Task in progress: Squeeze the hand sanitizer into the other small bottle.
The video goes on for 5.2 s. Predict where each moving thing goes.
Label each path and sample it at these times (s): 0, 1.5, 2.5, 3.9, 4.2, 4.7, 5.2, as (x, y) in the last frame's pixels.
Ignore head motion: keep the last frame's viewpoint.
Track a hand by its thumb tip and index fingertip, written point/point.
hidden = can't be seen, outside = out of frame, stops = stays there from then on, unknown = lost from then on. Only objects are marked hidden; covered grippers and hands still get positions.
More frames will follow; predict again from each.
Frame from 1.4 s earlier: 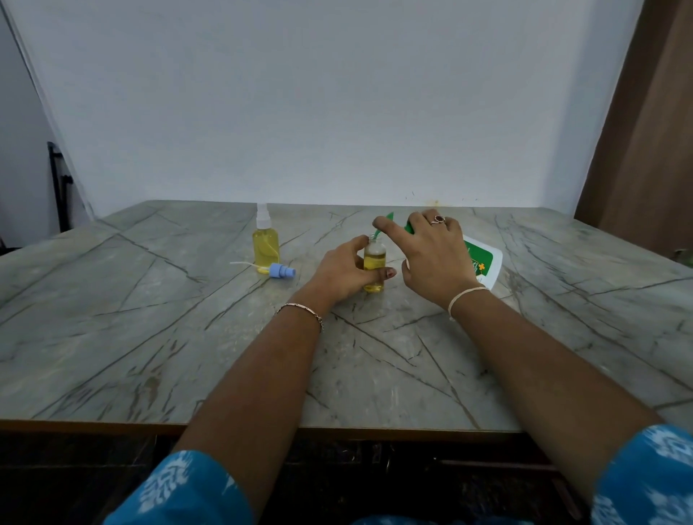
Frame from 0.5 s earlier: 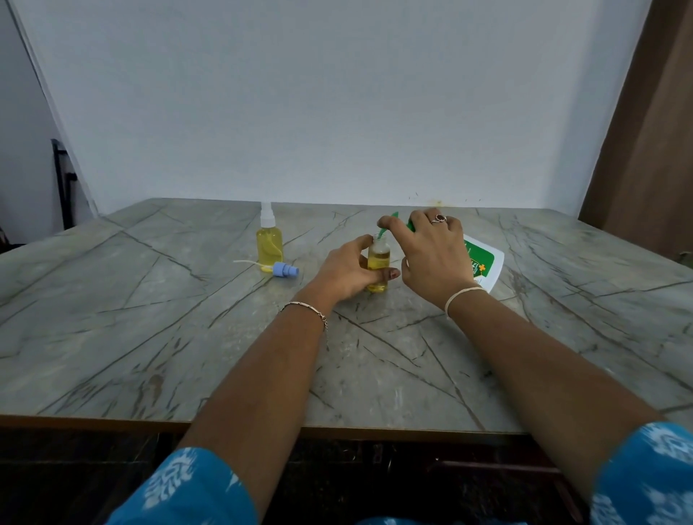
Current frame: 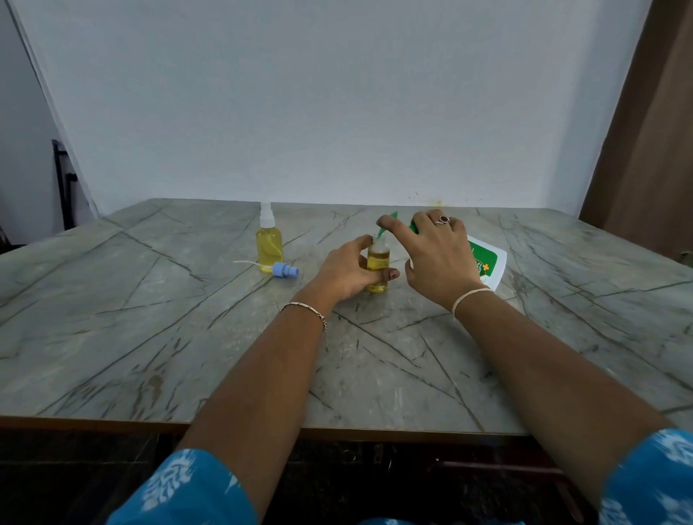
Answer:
right hand: (415, 260)/(389, 217) (405, 261)/(388, 218) (406, 260)/(388, 219) (413, 260)/(389, 218) (410, 261)/(389, 219) (410, 260)/(388, 217) (413, 241)/(414, 177)

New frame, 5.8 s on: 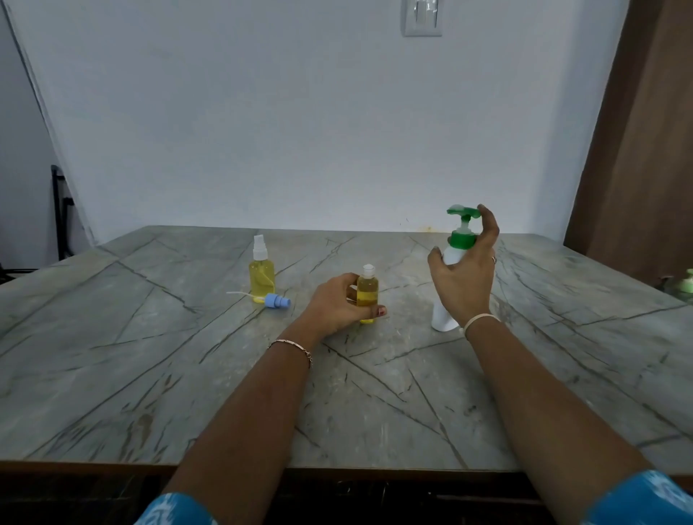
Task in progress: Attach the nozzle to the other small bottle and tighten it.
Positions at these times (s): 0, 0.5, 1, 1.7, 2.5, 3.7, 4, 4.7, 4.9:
small clear bottle of yellow liquid: (367, 296) (367, 295) (317, 309) (235, 308) (241, 310) (326, 293) stops
blue spray nozzle with tube: (275, 301) (275, 301) (275, 301) (275, 301) (277, 285) (367, 210) (366, 205) (341, 225) (333, 244)
left hand: (386, 309)/(370, 288) (392, 309)/(373, 299) (331, 322)/(321, 307) (250, 322)/(244, 305) (253, 324)/(246, 306) (332, 307)/(324, 288) (336, 309)/(326, 287) stops
right hand: (435, 249)/(480, 207) (432, 233)/(483, 202) (354, 281)/(350, 247) (267, 308)/(282, 294) (271, 290)/(284, 284) (359, 217)/(367, 208) (360, 210)/(368, 206) (333, 233)/(343, 224) (327, 251)/(334, 240)

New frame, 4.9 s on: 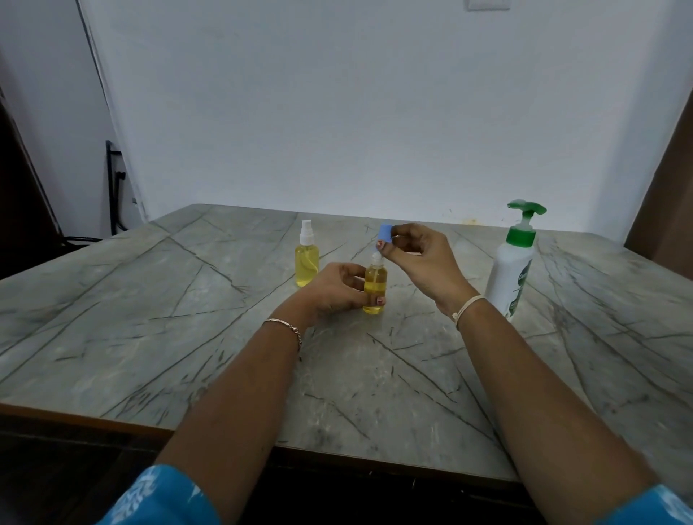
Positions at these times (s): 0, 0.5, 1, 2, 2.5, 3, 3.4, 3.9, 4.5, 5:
small clear bottle of yellow liquid: (375, 287) (376, 287) (375, 286) (374, 286) (375, 286) (373, 286) (374, 285) (371, 278) (371, 273) (370, 265)
blue spray nozzle with tube: (384, 235) (378, 250) (379, 249) (377, 254) (376, 253) (378, 249) (380, 250) (373, 250) (372, 244) (372, 239)
left hand: (382, 302)/(375, 280) (385, 300)/(380, 281) (383, 297)/(378, 278) (383, 298)/(375, 277) (381, 299)/(375, 279) (385, 300)/(376, 280) (386, 295)/(376, 275) (376, 290)/(358, 265) (319, 286)/(293, 256) (330, 278)/(310, 255)
right hand: (378, 242)/(384, 231) (377, 254)/(379, 243) (374, 257)/(380, 251) (395, 248)/(381, 240) (380, 256)/(370, 247) (368, 256)/(378, 244) (367, 254)/(381, 244) (363, 279)/(375, 256) (360, 286)/(369, 267) (359, 277)/(371, 260)

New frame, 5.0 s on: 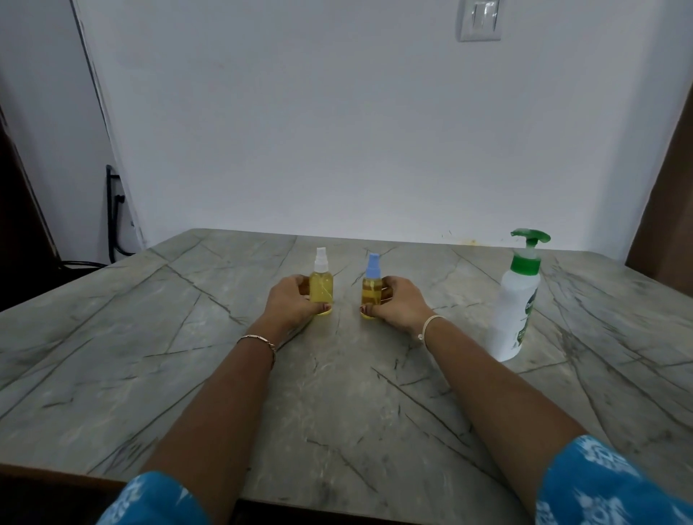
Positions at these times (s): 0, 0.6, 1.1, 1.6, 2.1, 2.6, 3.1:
white Dettol bottle with green pump: (514, 307) (514, 307) (514, 307) (510, 307) (460, 289) (448, 281) (444, 283)
left hand: (331, 307)/(310, 282) (341, 324)/(309, 290) (388, 368)/(370, 334) (425, 371)/(405, 338) (407, 354)/(399, 340) (404, 350)/(401, 330) (416, 358)/(405, 332)
right hand: (360, 306)/(372, 287) (390, 332)/(403, 309) (511, 333)/(553, 322) (501, 340)/(531, 295) (436, 313)/(474, 290) (423, 308)/(462, 286) (420, 306)/(455, 283)

